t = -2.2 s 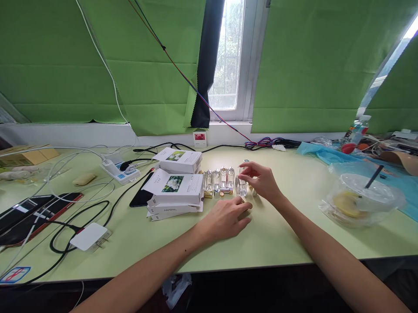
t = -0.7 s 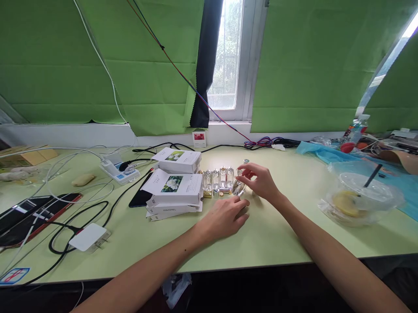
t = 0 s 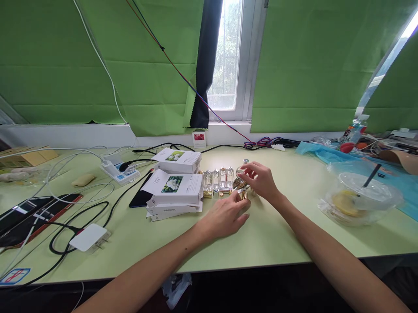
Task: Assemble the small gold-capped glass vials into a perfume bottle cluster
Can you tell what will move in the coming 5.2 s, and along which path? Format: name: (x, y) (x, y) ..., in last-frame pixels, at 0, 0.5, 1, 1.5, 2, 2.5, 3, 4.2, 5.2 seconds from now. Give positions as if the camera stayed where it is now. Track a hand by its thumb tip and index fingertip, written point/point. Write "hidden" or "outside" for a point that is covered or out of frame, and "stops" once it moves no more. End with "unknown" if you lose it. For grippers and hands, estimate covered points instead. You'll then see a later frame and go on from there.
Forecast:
left hand: (248, 215)/(248, 211) (236, 201)/(237, 197) (234, 201)/(234, 197) (234, 202)/(235, 197) (231, 199)/(235, 194) (233, 199)/(234, 199) (233, 199)/(234, 199) (234, 189)/(231, 184) (230, 190)/(229, 183)
right hand: (238, 173)/(240, 172) (238, 173)/(241, 173) (237, 173)/(241, 172) (238, 172)/(241, 172) (238, 173)/(240, 173) (237, 174)/(240, 174) (237, 173)/(239, 174) (233, 183)/(233, 189) (227, 185)/(226, 188)

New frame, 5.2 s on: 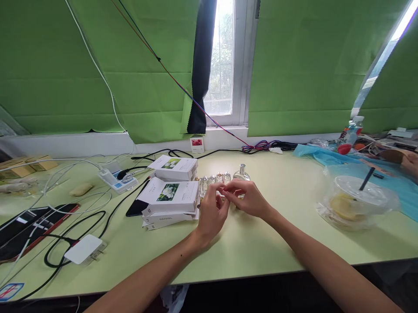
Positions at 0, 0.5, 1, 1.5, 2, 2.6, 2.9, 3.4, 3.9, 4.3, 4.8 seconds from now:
left hand: (227, 196)/(226, 189) (231, 198)/(228, 190) (232, 200)/(231, 194) (234, 204)/(236, 202) (236, 209)/(239, 211) (237, 210)/(240, 213) (237, 211)/(240, 214) stops
right hand: (223, 192)/(222, 194) (241, 172)/(238, 173) (243, 170)/(237, 169) (240, 175)/(237, 174) (239, 178)/(235, 179) (238, 180)/(235, 180) (237, 180)/(236, 181) stops

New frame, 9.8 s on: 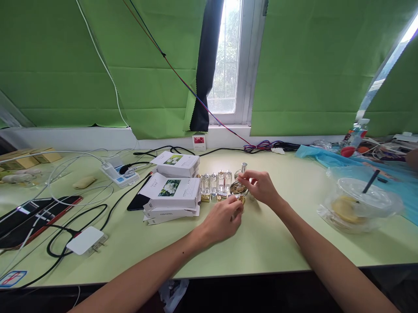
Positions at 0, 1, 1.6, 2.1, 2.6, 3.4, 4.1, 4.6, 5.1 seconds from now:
left hand: (237, 214)/(241, 217) (237, 214)/(241, 217) (237, 214)/(241, 217) (237, 214)/(242, 217) (238, 214)/(242, 217) (237, 213)/(241, 217) (238, 208)/(243, 207) (239, 208)/(237, 206) (234, 205)/(236, 207)
right hand: (238, 178)/(241, 183) (239, 178)/(238, 178) (239, 178)/(238, 178) (238, 179)/(237, 178) (238, 179)/(237, 178) (238, 179)/(236, 175) (251, 165)/(250, 166) (250, 165)/(251, 170) (249, 166)/(248, 171)

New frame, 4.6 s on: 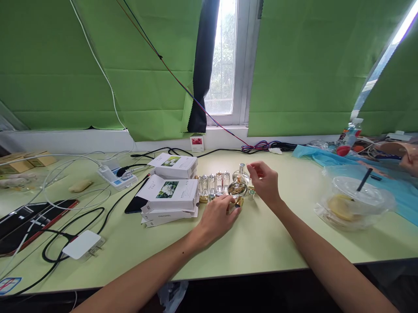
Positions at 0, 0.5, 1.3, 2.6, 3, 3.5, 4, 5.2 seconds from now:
gold cylindrical bottle cap: (239, 202) (239, 202) (239, 202) (232, 188) (234, 188) (243, 172) (244, 170) (242, 168)
left hand: (237, 208)/(235, 207) (232, 205)/(235, 208) (232, 207)/(234, 210) (230, 196)/(232, 197) (232, 197)/(232, 198) (241, 212)/(242, 218) (249, 227)/(244, 235) (262, 229)/(257, 234)
right hand: (248, 165)/(249, 170) (246, 167)/(245, 172) (243, 169)/(244, 174) (234, 187)/(235, 191) (237, 182)/(237, 186) (246, 168)/(244, 168) (245, 167)/(245, 164) (245, 166)/(243, 165)

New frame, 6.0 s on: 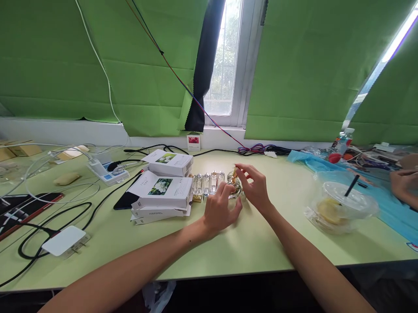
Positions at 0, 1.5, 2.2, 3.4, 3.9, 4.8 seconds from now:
left hand: (237, 197)/(235, 194) (233, 197)/(231, 185) (233, 196)/(230, 185) (236, 194)/(231, 185) (236, 201)/(237, 188) (235, 198)/(234, 179)
right hand: (239, 170)/(233, 167) (234, 176)/(231, 175) (233, 177)/(231, 177) (233, 176)/(234, 180) (234, 176)/(236, 181) (236, 179)/(237, 181)

